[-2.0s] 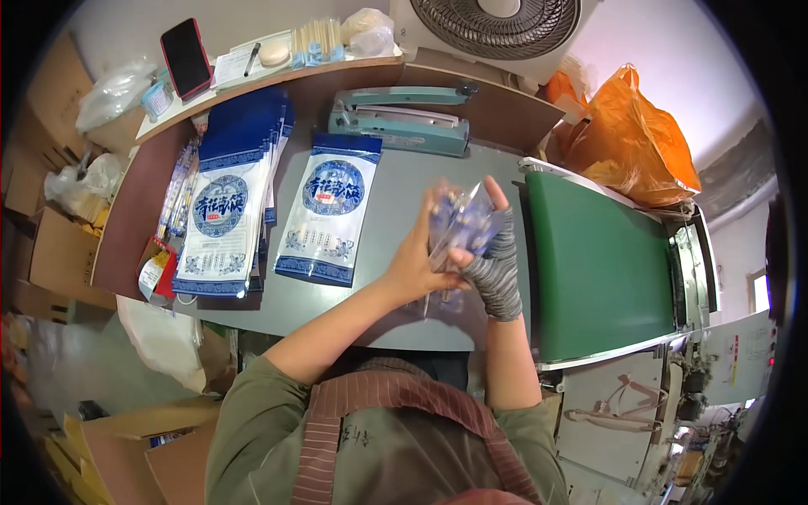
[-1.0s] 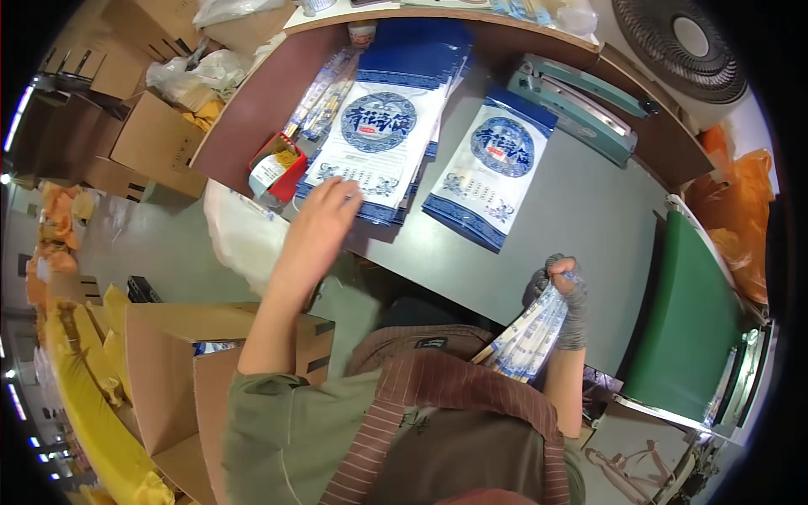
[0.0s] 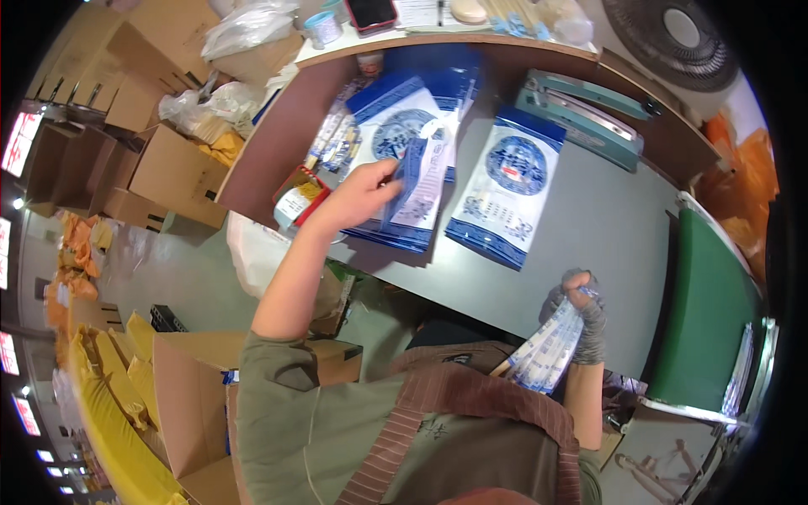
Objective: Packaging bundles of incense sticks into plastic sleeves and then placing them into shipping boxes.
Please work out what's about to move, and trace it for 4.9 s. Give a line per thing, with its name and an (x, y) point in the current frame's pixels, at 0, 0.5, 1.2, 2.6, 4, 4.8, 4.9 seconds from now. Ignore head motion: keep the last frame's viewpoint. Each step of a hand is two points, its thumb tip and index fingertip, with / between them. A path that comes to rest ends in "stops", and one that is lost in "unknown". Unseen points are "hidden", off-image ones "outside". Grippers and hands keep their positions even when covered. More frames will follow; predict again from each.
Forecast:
bundle of wrapped sticks: (553, 345) (560, 356) (543, 352) (692, 237) hidden hidden hidden
blue and white printed plastic sleeve: (509, 187) (509, 187) (509, 187) (509, 187) (509, 187) (482, 300) (460, 311)
blue and white printed plastic sleeve: (404, 145) (554, 240) (580, 237) (649, 248) (527, 199) (495, 330) (459, 338)
left hand: (402, 184)/(407, 179) (547, 304)/(558, 295) (551, 333)/(566, 327) (687, 193)/(687, 153) (498, 216)/(516, 191) (476, 314)/(487, 314) (454, 351)/(457, 319)
right hand: (575, 292)/(573, 285) (581, 304)/(573, 298) (539, 344)/(550, 321) (733, 254)/(726, 232) (586, 261)/(565, 250) (514, 324)/(493, 309) (483, 329)/(467, 306)

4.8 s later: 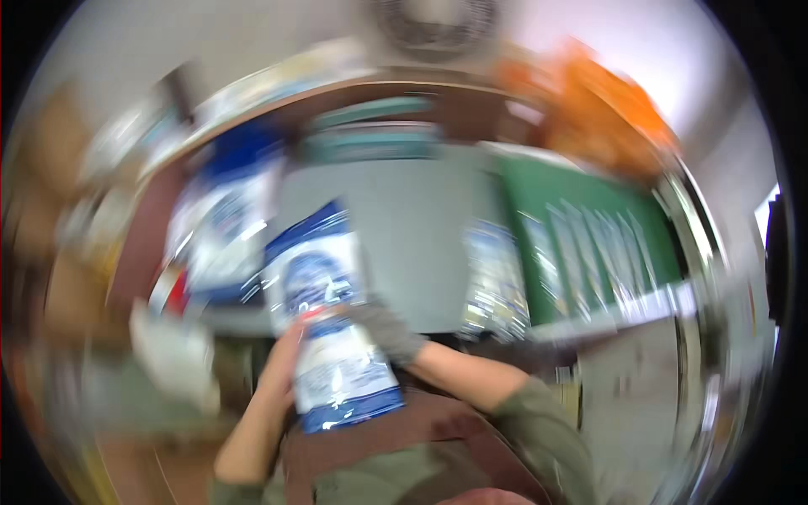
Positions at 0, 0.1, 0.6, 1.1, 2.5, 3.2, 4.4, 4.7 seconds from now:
blue and white printed plastic sleeve: (326, 309) (286, 326) (150, 489) (207, 466) hidden hidden hidden hidden
blue and white printed plastic sleeve: (332, 326) (292, 341) (144, 492) (208, 471) hidden hidden hidden hidden
bundle of wrapped sticks: (496, 280) (496, 280) hidden hidden (394, 232) (422, 248) (387, 171) (438, 231)
left hand: (302, 313)/(324, 316) (278, 338)/(285, 320) (139, 494)/(137, 484) (177, 479)/(175, 478) (408, 237)/(394, 201) (393, 213)/(373, 203) (394, 228)/(389, 192) (439, 275)/(442, 250)
right hand: (349, 316)/(331, 312) (305, 321)/(295, 310) (158, 319)/(156, 286) (258, 323)/(250, 297) (523, 278)/(549, 257) (493, 229)/(512, 235) (393, 208)/(434, 147) (410, 246)/(432, 181)

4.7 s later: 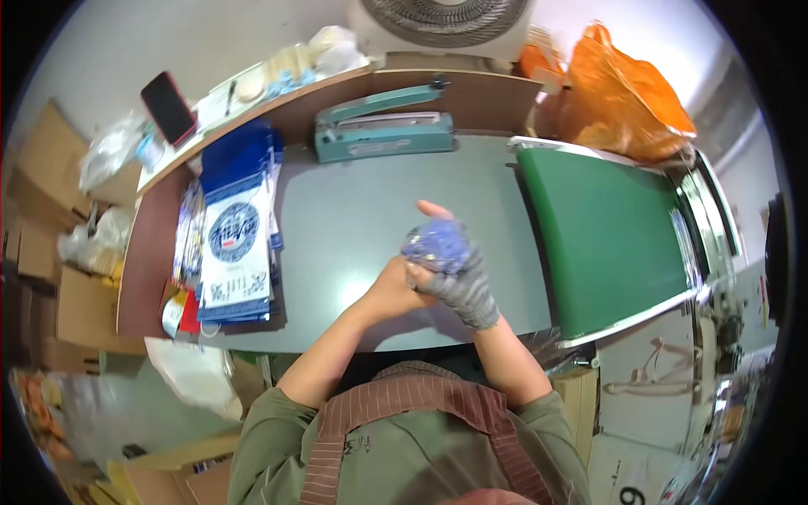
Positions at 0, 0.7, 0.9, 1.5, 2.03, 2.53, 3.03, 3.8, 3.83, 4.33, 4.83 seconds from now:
bundle of wrapped sticks: (437, 250) (408, 328) (411, 333) (407, 334) (404, 336) (407, 346) (423, 343) (400, 332) (398, 332) (370, 337) (337, 314)
blue and white printed plastic sleeve: (236, 246) (236, 246) (236, 246) (221, 254) (237, 263) (227, 249) (390, 250) (347, 259) (348, 258) (347, 270) (336, 231)
bundle of wrapped sticks: hidden (624, 261) (624, 261) (624, 261) (624, 261) (624, 261) (624, 261) (624, 261) (624, 261) (624, 261) (647, 281)
left hand: (441, 294)/(442, 267) (425, 367)/(433, 349) (422, 362)/(428, 341) (188, 298)/(189, 275) (225, 335)/(229, 316) (245, 300)/(233, 297) (400, 295)/(404, 283) (391, 289)/(394, 279) (392, 285)/(394, 276) (369, 328)/(370, 319) (431, 305)/(442, 264)
right hand: (408, 279)/(426, 200) (392, 298)/(375, 255) (399, 295)/(385, 271) (389, 283)/(389, 279) (386, 282)/(387, 279) (387, 294)/(387, 288) (403, 312)/(399, 298) (402, 289)/(398, 282) (397, 290)/(396, 283) (420, 373)/(414, 363) (592, 287)/(610, 264)

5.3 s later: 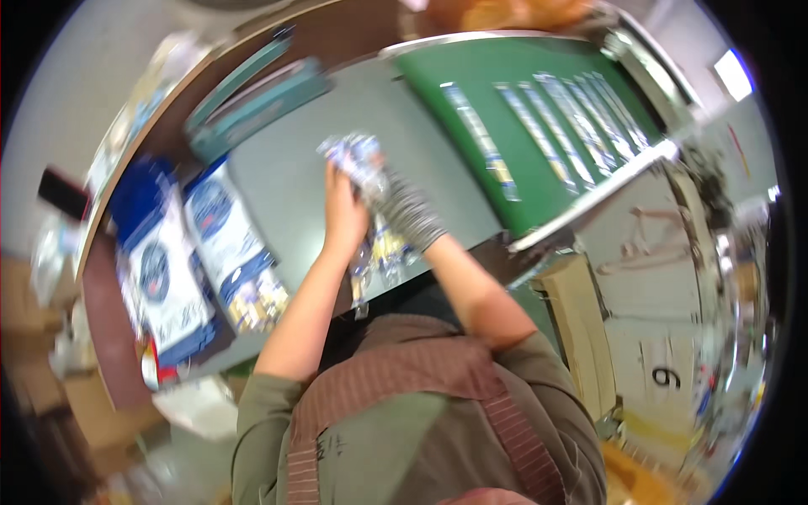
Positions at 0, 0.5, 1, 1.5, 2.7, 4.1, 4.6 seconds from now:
bundle of wrapped sticks: (372, 202) (360, 204) (365, 191) (408, 181) stops
single wrapped stick packet: hidden hidden hidden hidden (379, 176) (329, 179) (569, 205)
left hand: (356, 188)/(345, 156) (306, 223)/(291, 197) (322, 234)/(316, 208) (298, 234)/(299, 215) (293, 231)/(286, 218) (275, 225)/(268, 211) (374, 276)/(367, 237)
right hand: (375, 194)/(385, 158) (403, 185)/(397, 157) (373, 244)/(365, 232) (363, 224)/(368, 218) (416, 198)/(412, 203) (363, 212)/(374, 199) (524, 238)/(515, 226)

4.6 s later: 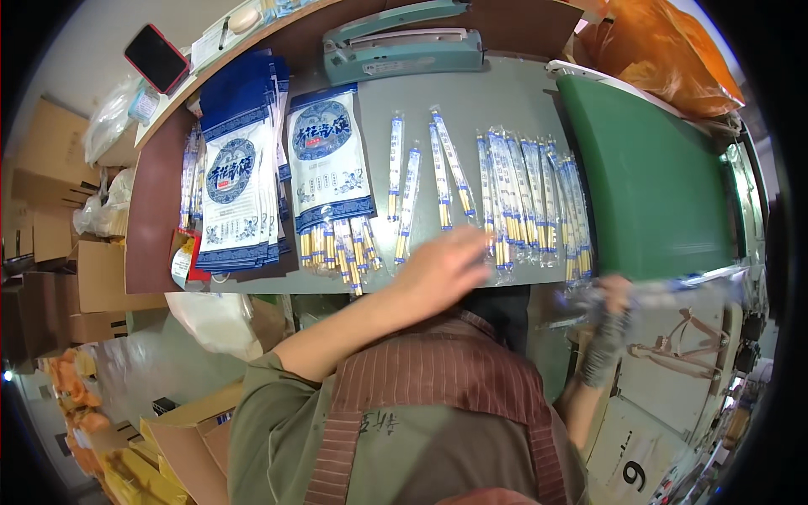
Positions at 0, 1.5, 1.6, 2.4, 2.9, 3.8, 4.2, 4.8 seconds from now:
bundle of wrapped sticks: (524, 202) (524, 202) (524, 202) (483, 188) (473, 205) (470, 282) (448, 287) (463, 221)
left hand: (475, 273)/(487, 234) (186, 176)/(195, 187) (181, 181)/(184, 188) (429, 142)/(408, 128) (479, 157)/(465, 145) (483, 300)/(489, 278) (237, 272)/(233, 243) (234, 222)/(236, 218)
right hand: (612, 299)/(607, 284) (556, 202)/(585, 182) (546, 199)/(575, 177) (555, 170)/(564, 156) (469, 163)/(467, 154) (463, 220)/(451, 214) (425, 208)/(426, 222) (443, 178)/(436, 183)

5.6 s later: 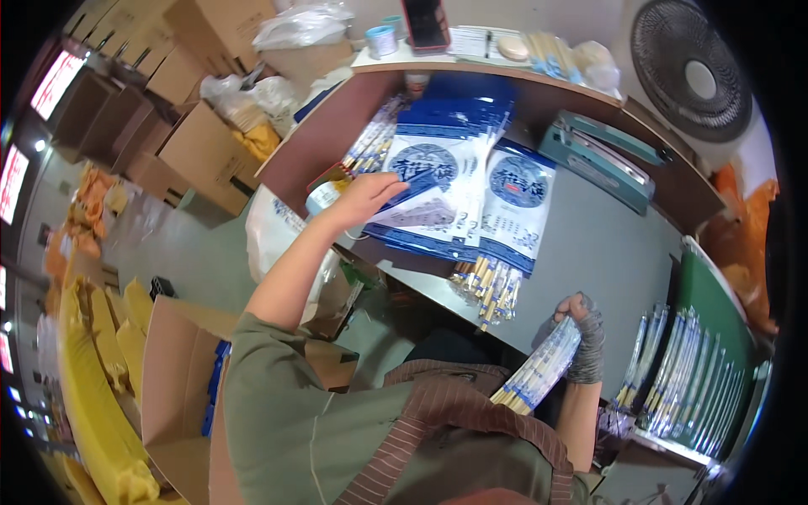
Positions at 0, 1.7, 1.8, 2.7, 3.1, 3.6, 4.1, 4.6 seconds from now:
bundle of wrapped sticks: (540, 366) (566, 393) (558, 392) (515, 348) (512, 355) (525, 361) (646, 241) hidden
blue and white printed plastic sleeve: (423, 181) (583, 274) (583, 264) (568, 252) (546, 237) (569, 277) (636, 224) (641, 219)
left hand: (405, 196)/(391, 196) (561, 325)/(563, 321) (550, 298)/(560, 278) (532, 282)/(538, 274) (544, 287)/(552, 267) (568, 340)/(588, 334) (647, 186)/(654, 172) (669, 206)/(661, 135)
right hand: (580, 303)/(569, 308) (607, 360)/(606, 355) (598, 347)/(588, 337) (548, 285)/(550, 279) (545, 304)/(547, 306) (539, 376)/(562, 355) (680, 222)/(673, 201) (691, 160)/(679, 144)

